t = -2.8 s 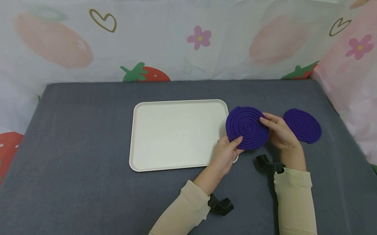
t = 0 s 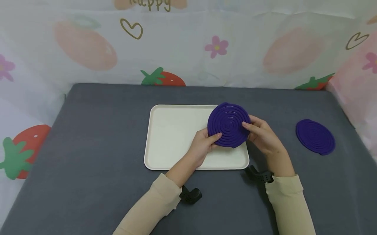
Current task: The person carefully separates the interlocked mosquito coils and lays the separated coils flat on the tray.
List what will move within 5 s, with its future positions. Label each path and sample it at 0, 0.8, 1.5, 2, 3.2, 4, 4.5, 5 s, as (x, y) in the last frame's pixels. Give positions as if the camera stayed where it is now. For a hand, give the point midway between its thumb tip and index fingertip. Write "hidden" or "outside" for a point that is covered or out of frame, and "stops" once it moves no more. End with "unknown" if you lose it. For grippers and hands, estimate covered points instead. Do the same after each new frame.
purple spiral mosquito coil: (229, 125) (205, 124) (204, 125) (204, 125) (201, 129) stops
purple spiral mosquito coil: (229, 125) (205, 124) (204, 125) (204, 125) (201, 129) stops
left hand: (218, 130) (196, 128) (194, 129) (194, 129) (194, 131) stops
right hand: (235, 121) (212, 120) (211, 121) (208, 124) (204, 130) (206, 130) (205, 131) (203, 131)

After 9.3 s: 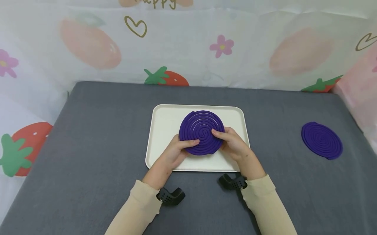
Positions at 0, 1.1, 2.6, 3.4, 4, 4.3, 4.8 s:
purple spiral mosquito coil: (201, 133) (202, 133) (206, 126) stops
purple spiral mosquito coil: (201, 133) (202, 133) (206, 126) stops
left hand: (196, 134) (195, 137) (190, 126) (188, 126) (189, 126) (189, 125) (187, 124)
right hand: (206, 131) (206, 131) (219, 120) (218, 120) (219, 122) (219, 123) (216, 124)

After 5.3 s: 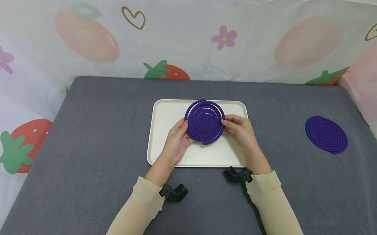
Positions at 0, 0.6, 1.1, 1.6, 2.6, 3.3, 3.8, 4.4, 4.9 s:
purple spiral mosquito coil: (205, 122) (205, 122) (203, 122) (202, 122) (205, 115) (203, 113) (207, 116) (207, 118) (201, 113)
purple spiral mosquito coil: (205, 122) (206, 122) (204, 122) (204, 123) (206, 116) (205, 114) (207, 117) (207, 121) (209, 120)

